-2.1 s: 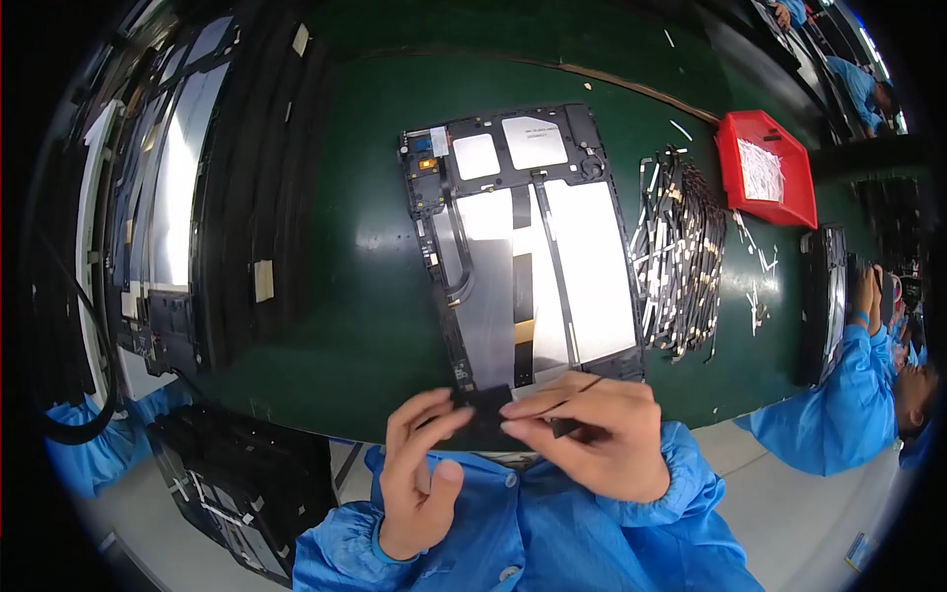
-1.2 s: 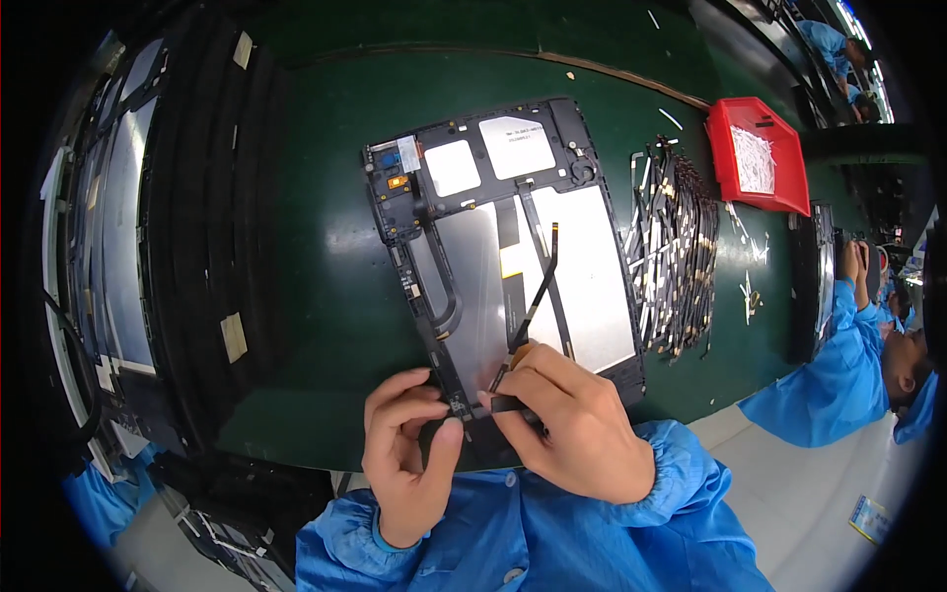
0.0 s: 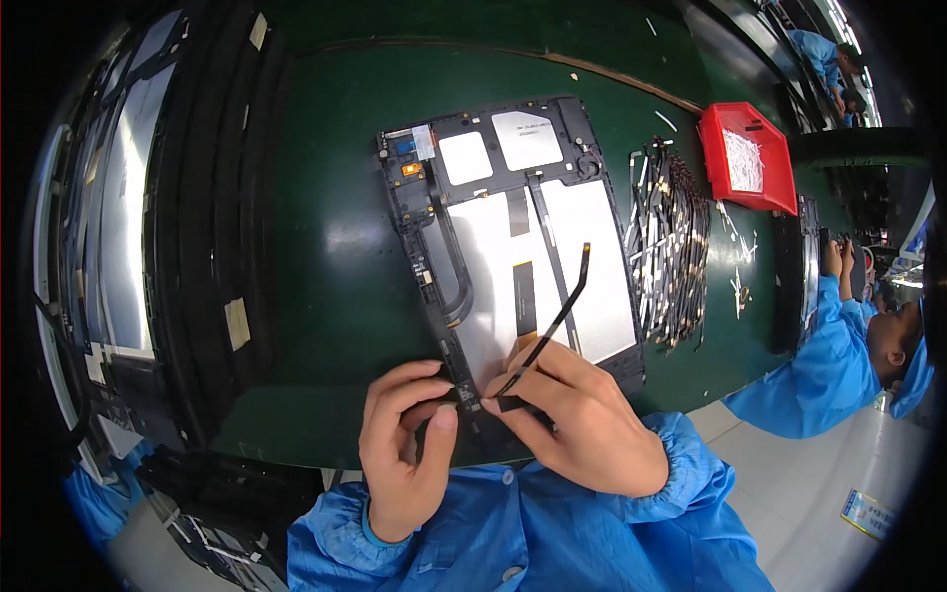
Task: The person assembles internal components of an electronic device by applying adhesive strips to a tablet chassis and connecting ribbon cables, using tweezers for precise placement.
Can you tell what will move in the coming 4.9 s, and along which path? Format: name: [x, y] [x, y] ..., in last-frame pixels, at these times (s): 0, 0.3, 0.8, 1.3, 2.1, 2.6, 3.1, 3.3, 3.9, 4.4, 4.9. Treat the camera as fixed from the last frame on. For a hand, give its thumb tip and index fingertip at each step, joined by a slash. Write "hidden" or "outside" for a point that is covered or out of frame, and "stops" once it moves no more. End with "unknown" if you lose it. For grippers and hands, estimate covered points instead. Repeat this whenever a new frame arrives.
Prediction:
thin black ribbon cable: [555, 323] [510, 300] [502, 293] [439, 471] [486, 424] [424, 394] [428, 363] [446, 356] [487, 325] [488, 287] [487, 293]
black tweezers: [511, 403] [509, 397] [510, 395] hidden hidden hidden [546, 392] [546, 394] hidden hidden hidden
left hand: [449, 411]/[443, 384] [449, 412]/[440, 385] [459, 398]/[455, 378] [440, 439]/[436, 419] [491, 433]/[505, 427] [473, 377]/[464, 365] [479, 351]/[473, 336] [478, 348]/[472, 333] [491, 311]/[488, 304] [491, 310]/[487, 245] [492, 348]/[477, 266]
right hand: [504, 410]/[505, 392] [504, 404]/[502, 386] [507, 404]/[501, 385] [470, 418]/[484, 390] [581, 465]/[574, 455] [698, 291]/[702, 245] [520, 415]/[505, 389] [526, 418]/[506, 388] [519, 424]/[501, 398] [515, 419]/[503, 396] [499, 438]/[507, 377]

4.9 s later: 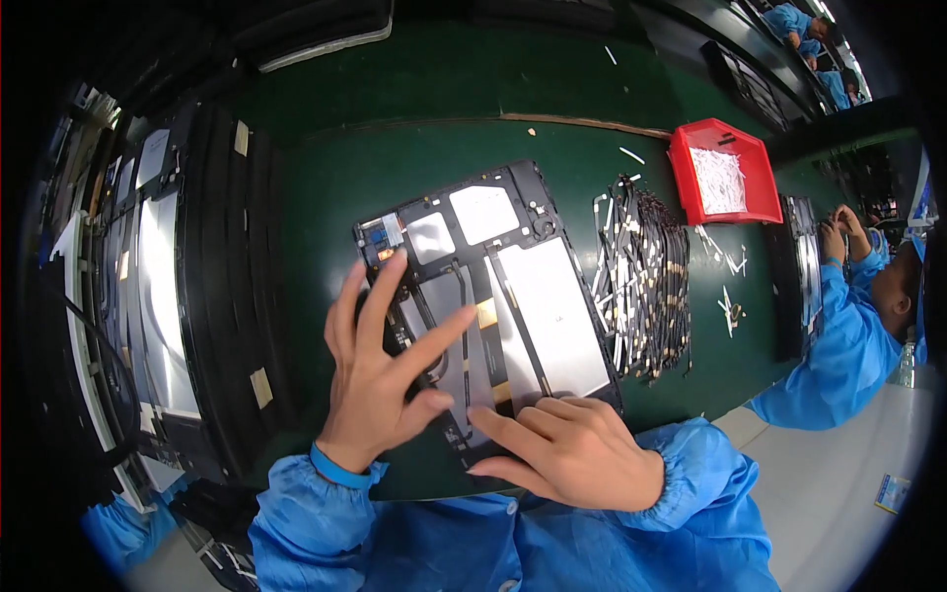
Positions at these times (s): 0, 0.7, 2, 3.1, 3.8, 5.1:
black tablet chassis with silver panels: [488, 311] [485, 322] outside hidden hidden hidden
black tablet chassis with silver panels: [803, 266] [803, 266] hidden [792, 286] [793, 314] [514, 323]
black tweezers: hidden [607, 352] hidden hidden hidden [670, 362]
left hand: [467, 397]/[459, 322] [439, 401]/[370, 328] [461, 179]/[434, 132] [777, 321]/[757, 277] [780, 372]/[765, 318] [452, 473]/[395, 413]
right hand: [485, 471]/[490, 419] [577, 359]/[600, 314] outside [824, 321]/[802, 312] [820, 362]/[810, 336] [650, 357]/[657, 354]

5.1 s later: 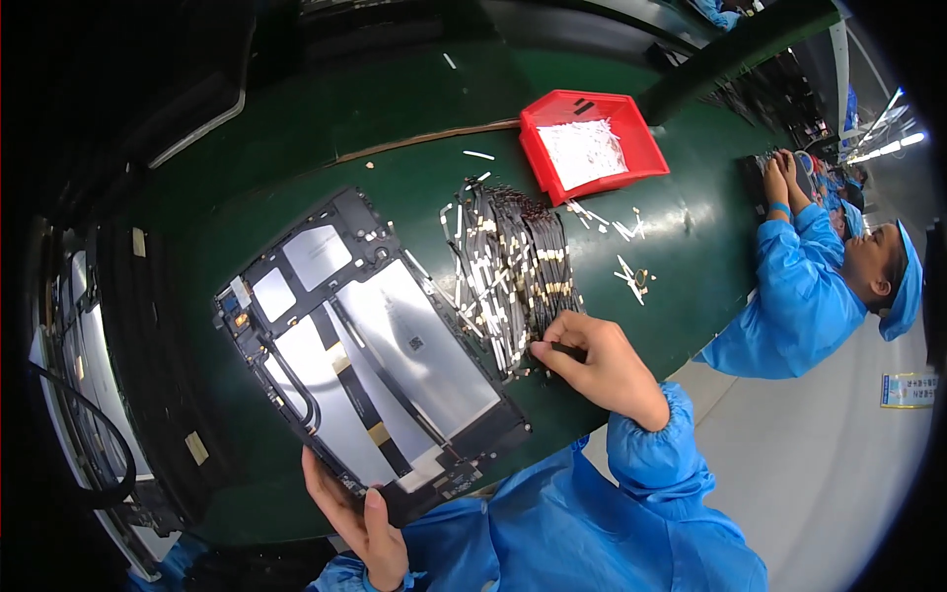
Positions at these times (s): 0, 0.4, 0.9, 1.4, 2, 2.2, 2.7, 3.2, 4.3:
thin black ribbon cable: hidden [562, 299] [449, 434] [417, 396] [405, 417] [360, 390] [360, 424] [377, 502] [314, 497]
black tweezers: [567, 351] [525, 393] [447, 463] [398, 470] [387, 478] [383, 477] [384, 483] hidden hidden
left hand: [364, 493]/[306, 447] [357, 528]/[306, 477] [378, 549]/[363, 488] [346, 499]/[356, 489] [356, 481]/[346, 474] [356, 480]/[345, 474] [367, 480]/[348, 473] [389, 520]/[379, 507] [338, 472]/[324, 471]
right hand: [541, 351]/[551, 346] [566, 336]/[573, 344] [414, 475]/[418, 465] [391, 474]/[387, 461] [390, 485]/[380, 466] [387, 485]/[375, 468] [386, 488]/[370, 470] [376, 503]/[375, 474] [616, 151]/[617, 135]

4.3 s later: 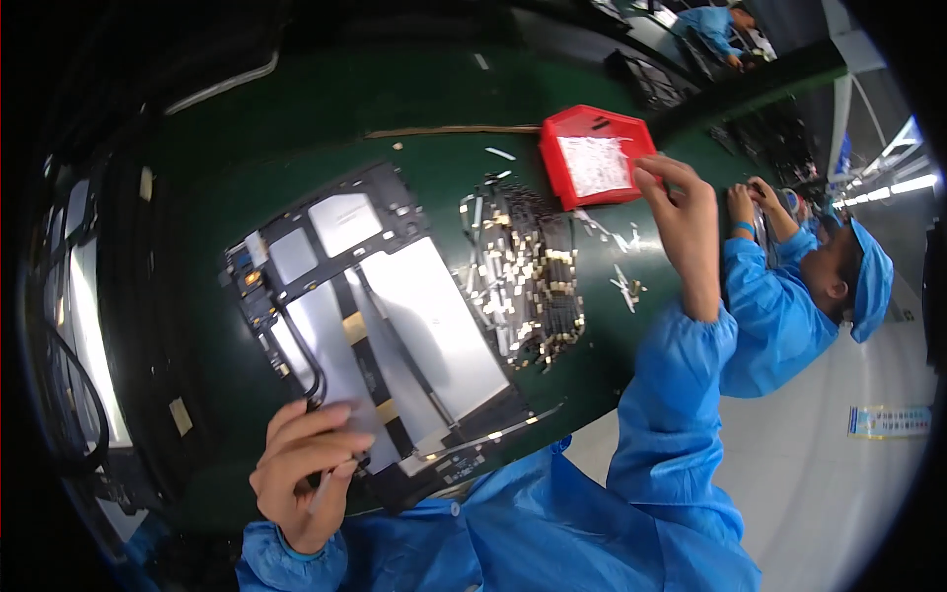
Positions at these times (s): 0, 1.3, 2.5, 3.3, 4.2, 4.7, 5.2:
black tablet chassis with silver panels: [377, 333] [377, 333] [377, 333] [377, 333] [380, 336] [458, 226] outside
thin black ribbon cable: [326, 481] [377, 396] [373, 359] [370, 360] [343, 369] hidden hidden
left hand: [355, 452]/[339, 452] [368, 384]/[365, 373] [368, 393]/[344, 359] [350, 376]/[358, 330] [347, 445]/[301, 392] [352, 456]/[317, 276] [295, 334]/[275, 228]
right hand: [640, 168]/[641, 155] [429, 476]/[399, 455] [423, 474]/[397, 462] [404, 522]/[388, 444] [569, 329]/[592, 279] [582, 294]/[577, 238] outside

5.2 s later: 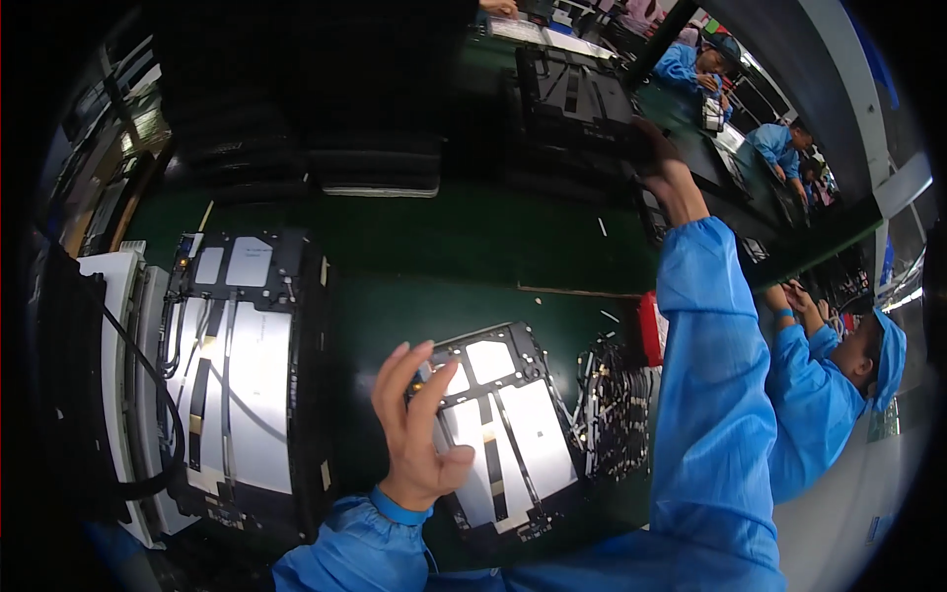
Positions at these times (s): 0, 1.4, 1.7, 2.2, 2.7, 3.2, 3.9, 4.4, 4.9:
thin black ribbon cable: hidden hidden [615, 508] [570, 542] [540, 466] [484, 464] [459, 458] [454, 456] [450, 546]
black tweezers: hidden hidden [637, 527] [596, 558] [517, 519] [496, 516] [479, 519] [478, 518] hidden
left hand: [478, 449]/[449, 364] [584, 576]/[592, 560] [598, 557]/[609, 552] [559, 589]/outside [484, 576]/[464, 532] [436, 565]/[456, 532] [453, 536]/[443, 517] [452, 521]/[437, 503] [444, 559]/[437, 545]
right hand: [638, 121]/[630, 120] [594, 491]/[603, 490] [621, 531]/[618, 535] [563, 584]/[558, 581] [492, 519]/[491, 509] [487, 519]/[491, 510] [486, 525]/[481, 512] [487, 524]/[483, 514] [467, 528]/[475, 513]

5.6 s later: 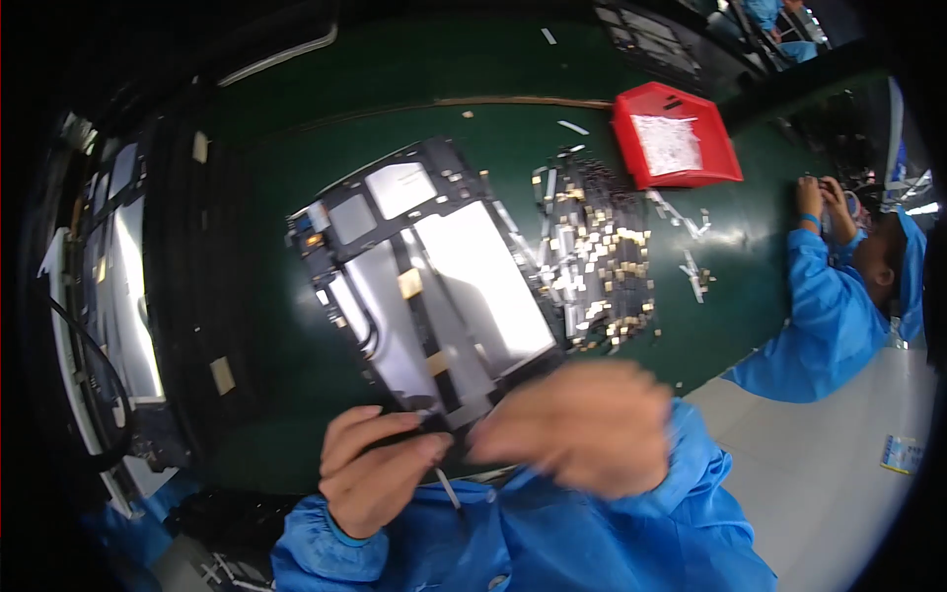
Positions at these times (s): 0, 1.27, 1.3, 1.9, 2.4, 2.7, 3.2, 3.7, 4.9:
black tablet chassis with silver panels: [426, 293] [426, 293] [426, 293] [426, 293] [426, 293] [426, 293] [426, 293] [432, 294] outside
thin black ribbon cable: [392, 440] [394, 382] [394, 377] [422, 350] [423, 316] [411, 319] [406, 324] [402, 328] hidden
left hand: [436, 451]/[432, 438] [404, 369]/[396, 355] [403, 367]/[397, 353] [415, 340]/[412, 330] [406, 355]/[388, 305] [407, 402]/[399, 317] [391, 358]/[389, 300] [375, 371]/[324, 319] [412, 135]/[398, 108]
right hand: [530, 427]/[502, 420] [465, 432]/[438, 410] [465, 432]/[437, 411] [467, 436]/[439, 412] [457, 430]/[442, 411] [451, 435]/[431, 405] [441, 489]/[432, 410] [518, 327]/[544, 275] outside

